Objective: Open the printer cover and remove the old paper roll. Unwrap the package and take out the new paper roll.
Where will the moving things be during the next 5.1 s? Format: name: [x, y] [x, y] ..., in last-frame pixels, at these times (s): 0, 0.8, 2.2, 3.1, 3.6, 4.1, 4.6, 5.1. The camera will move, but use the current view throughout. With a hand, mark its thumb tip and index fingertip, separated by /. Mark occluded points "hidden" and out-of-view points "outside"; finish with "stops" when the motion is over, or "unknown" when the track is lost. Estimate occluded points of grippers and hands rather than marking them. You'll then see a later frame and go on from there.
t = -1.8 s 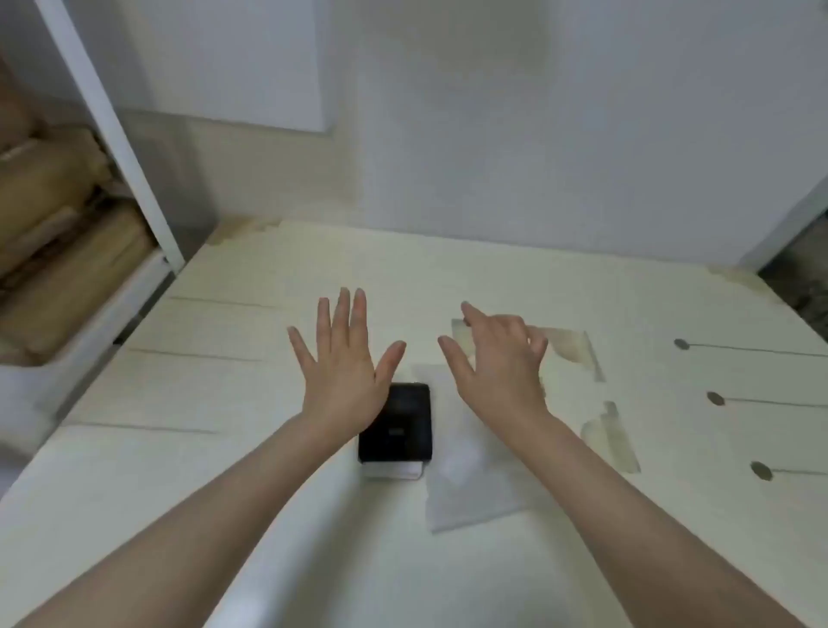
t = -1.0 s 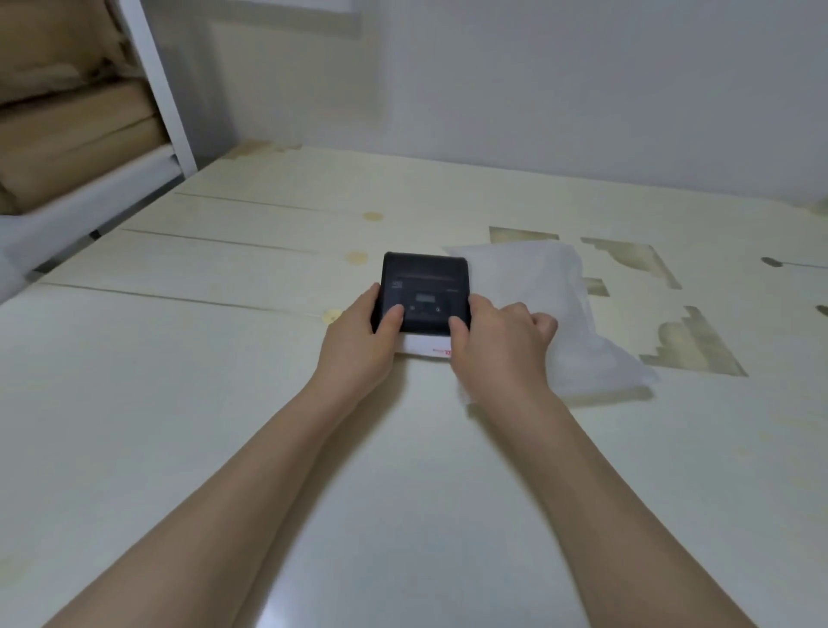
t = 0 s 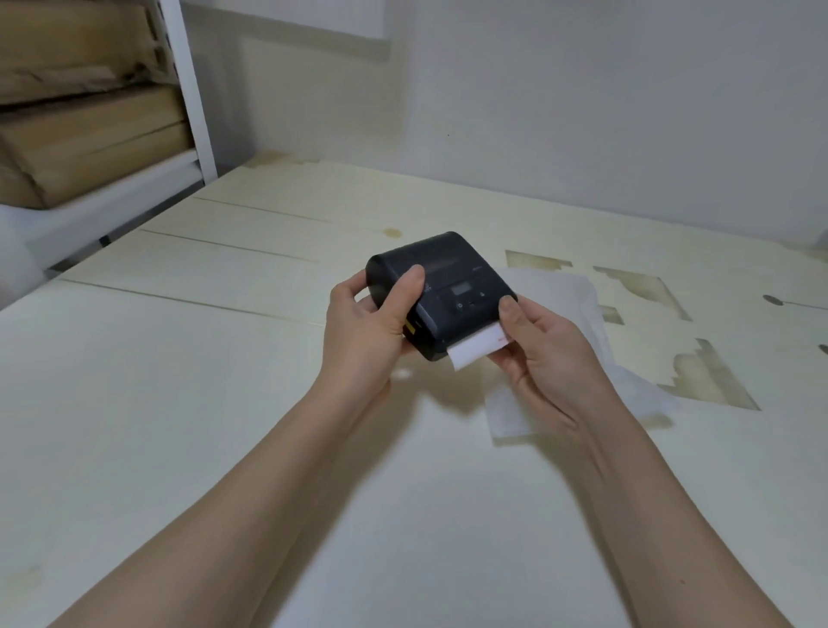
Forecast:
black portable printer: [440, 293] [432, 336] [438, 320] [436, 320] [438, 309] [434, 316] stops
leftover white label paper: [477, 346] [440, 392] [432, 367] [436, 362] [630, 341] [750, 422] outside outside
translucent white wrapping bag: [576, 330] [576, 330] [576, 330] [576, 330] [576, 330] [576, 330] [605, 337] [625, 351]
left hand: [419, 270]/[385, 270] [415, 302]/[415, 301] [424, 265]/[403, 262] [423, 211]/[418, 264] [489, 356]/[399, 289] [622, 429]/[597, 350] [618, 413]/[621, 371] [611, 386]/[605, 393]
right hand: [503, 300]/[476, 289] [467, 354]/[462, 321] [491, 305]/[517, 268] [452, 377]/[437, 355] [622, 350]/[600, 313] [690, 400]/[704, 389] [671, 391]/[659, 386] [717, 396]/[710, 400]

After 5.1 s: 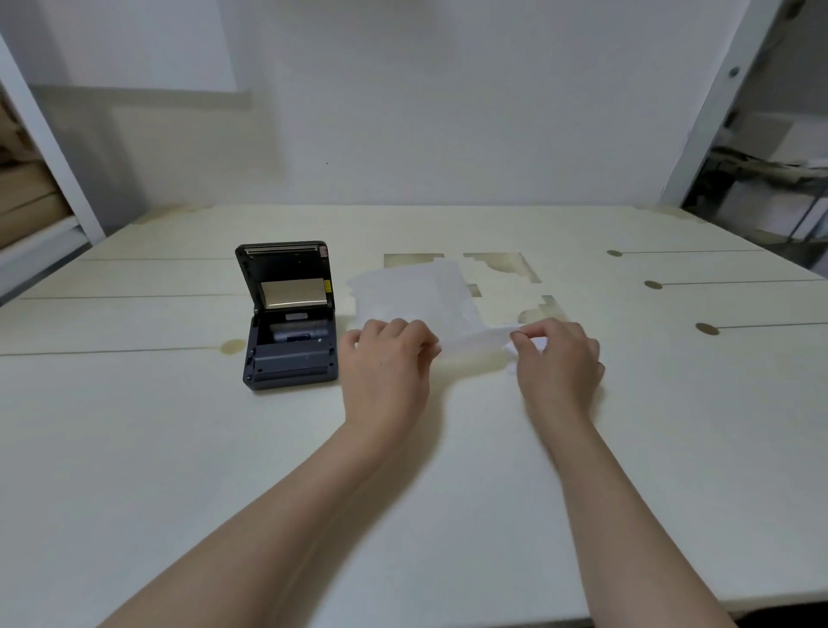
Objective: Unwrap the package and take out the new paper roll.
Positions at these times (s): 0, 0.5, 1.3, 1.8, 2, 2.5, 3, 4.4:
translucent white wrapping bag: [427, 311] [431, 335] [439, 317] [425, 318] [427, 307] [431, 306] [430, 305] [374, 293]
white paper roll: hidden hidden hidden hidden hidden [449, 353] [447, 355] [394, 311]
left hand: [430, 342]/[426, 349] [388, 321]/[389, 316] [405, 319]/[406, 324] [379, 326]/[398, 309] [424, 322]/[429, 318] [424, 328]/[417, 336] [409, 333]/[412, 315] [377, 332]/[367, 273]
right hand: [522, 333]/[519, 337] [543, 328]/[537, 303] [460, 342]/[471, 319] [459, 353]/[463, 326] [447, 346]/[459, 309] [472, 338]/[514, 299] [484, 360]/[472, 318] [440, 280]/[408, 312]

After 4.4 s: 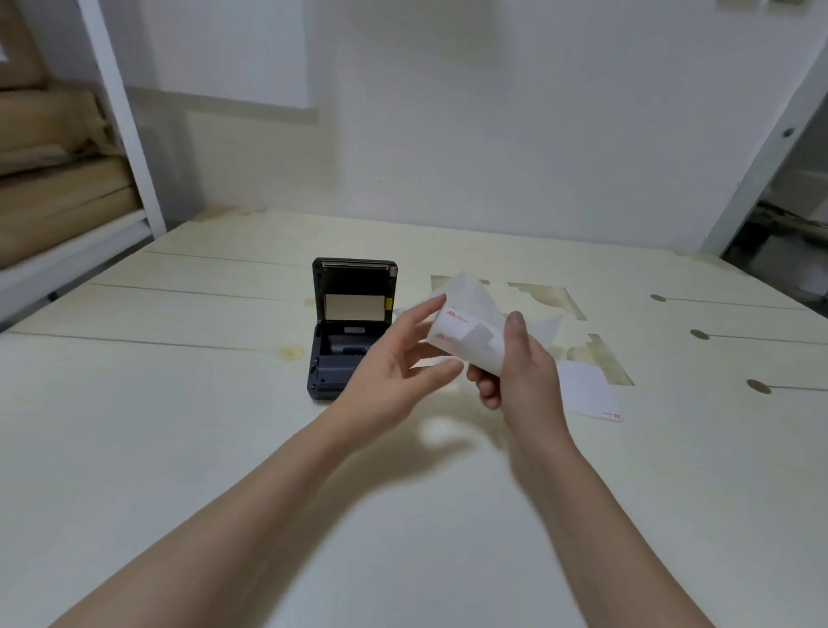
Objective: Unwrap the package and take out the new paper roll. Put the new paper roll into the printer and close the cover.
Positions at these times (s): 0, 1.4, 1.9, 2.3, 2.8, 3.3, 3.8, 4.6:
white paper roll: [468, 339] [396, 343] [390, 345] [391, 347] [391, 351] [340, 321] [381, 323] [353, 325]
small white sticker: hidden [503, 356] [495, 364] [488, 371] [484, 380] [491, 377] stops
left hand: [454, 359]/[445, 300] [382, 327]/[379, 306] [374, 331]/[372, 307] [376, 333]/[374, 308] [380, 338]/[378, 312] [355, 313]/[321, 253] [359, 339]/[362, 306] [331, 331]/[337, 309]
right hand: [517, 314]/[476, 341] [481, 372]/[515, 353] [489, 373]/[527, 364] [506, 345]/[520, 343] [495, 359]/[491, 359] [339, 329]/[345, 274] [402, 307]/[403, 306] [380, 332]/[370, 313]

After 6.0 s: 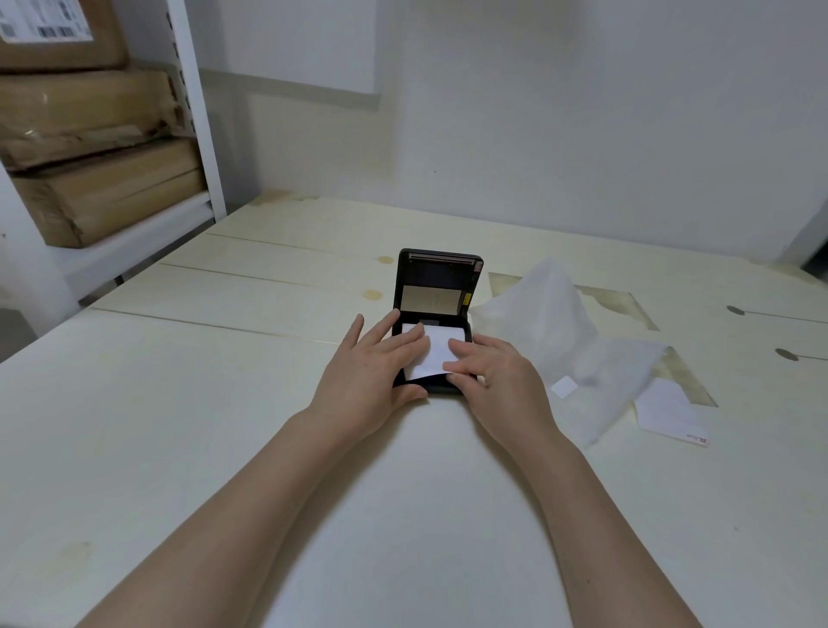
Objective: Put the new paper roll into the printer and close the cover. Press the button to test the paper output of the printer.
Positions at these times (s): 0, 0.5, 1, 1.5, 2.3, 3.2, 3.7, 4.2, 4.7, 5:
black portable printer: [435, 317] [435, 317] [435, 317] [435, 317] [411, 326] [425, 346] [433, 345] [443, 317] [425, 324] [410, 326]
white paper roll: [433, 350] [434, 356] [434, 364] [436, 365] [433, 370] [444, 393] [433, 395] [403, 339] [418, 286] [404, 283]
left hand: [426, 385]/[427, 334] [427, 370]/[421, 373] [419, 361]/[422, 336] [422, 363]/[423, 332] [428, 380]/[404, 275] [436, 381]/[428, 330] [422, 360]/[403, 323] [431, 339]/[393, 317] [406, 324]/[405, 301] [387, 301]/[390, 291]
right hand: [455, 373]/[443, 365] [453, 390]/[445, 384] [447, 396]/[444, 400] [471, 335]/[475, 314] [475, 341]/[459, 316] [480, 340]/[475, 310] [464, 319]/[474, 310] [479, 306]/[479, 311] [506, 294]/[468, 298] [494, 307]/[458, 290]

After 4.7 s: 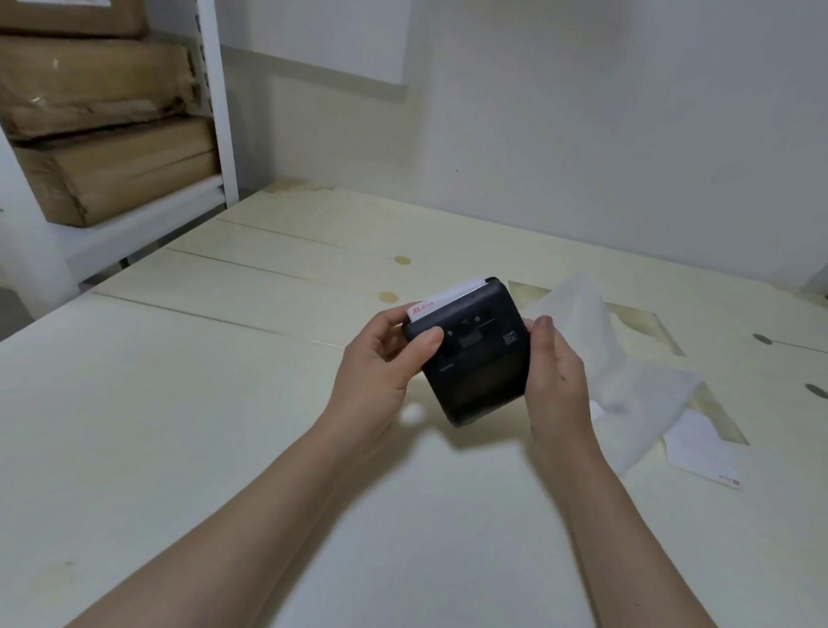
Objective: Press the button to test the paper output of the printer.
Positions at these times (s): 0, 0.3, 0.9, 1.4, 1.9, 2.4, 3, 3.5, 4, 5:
black portable printer: [471, 352] [456, 355] [465, 363] [439, 356] [460, 364] [448, 355] [447, 337] [462, 340] [457, 342] [456, 337]
white paper roll: [446, 298] [432, 293] [435, 297] [417, 297] [429, 300] [419, 328] [408, 357] [459, 390] [459, 398] [454, 396]
left hand: [431, 337]/[431, 312] [414, 313]/[415, 301] [424, 321]/[420, 318] [395, 313]/[399, 302] [417, 314]/[418, 315] [392, 303]/[401, 320] [385, 319]/[390, 330] [441, 353]/[403, 315] [445, 371]/[416, 308] [444, 367]/[416, 294]
right hand: [543, 314]/[500, 314] [531, 329]/[489, 304] [561, 330]/[494, 331] [475, 337]/[451, 311] [546, 330]/[489, 316] [493, 322]/[460, 318] [505, 325]/[474, 329] [521, 328]/[479, 327] [504, 325]/[476, 313] [505, 326]/[478, 308]

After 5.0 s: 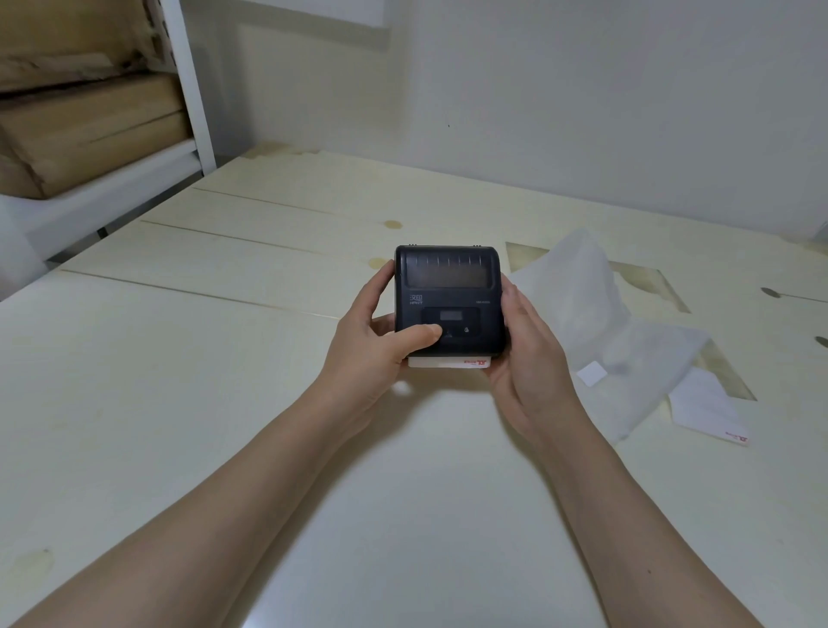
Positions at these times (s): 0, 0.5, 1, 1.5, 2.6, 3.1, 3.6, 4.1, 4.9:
black portable printer: [449, 300] [449, 299] [449, 300] [450, 299] [453, 293] [453, 292] [453, 291] [450, 289] [418, 290]
white paper roll: [449, 363] [449, 362] [450, 360] [451, 359] [450, 356] [450, 355] [451, 353] [447, 363] [434, 380]
left hand: [436, 332]/[404, 256] [438, 332]/[407, 255] [438, 331]/[407, 255] [439, 328]/[409, 252] [418, 304]/[405, 251] [416, 302]/[405, 250] [417, 303]/[404, 252] [412, 294]/[398, 251] [395, 292]/[372, 253]
right hand: [501, 286]/[472, 269] [511, 280]/[474, 266] [511, 280]/[473, 266] [495, 290]/[468, 269] [473, 325]/[482, 264] [473, 325]/[483, 262] [473, 325]/[480, 260] [498, 281]/[460, 266] [516, 284]/[498, 282]

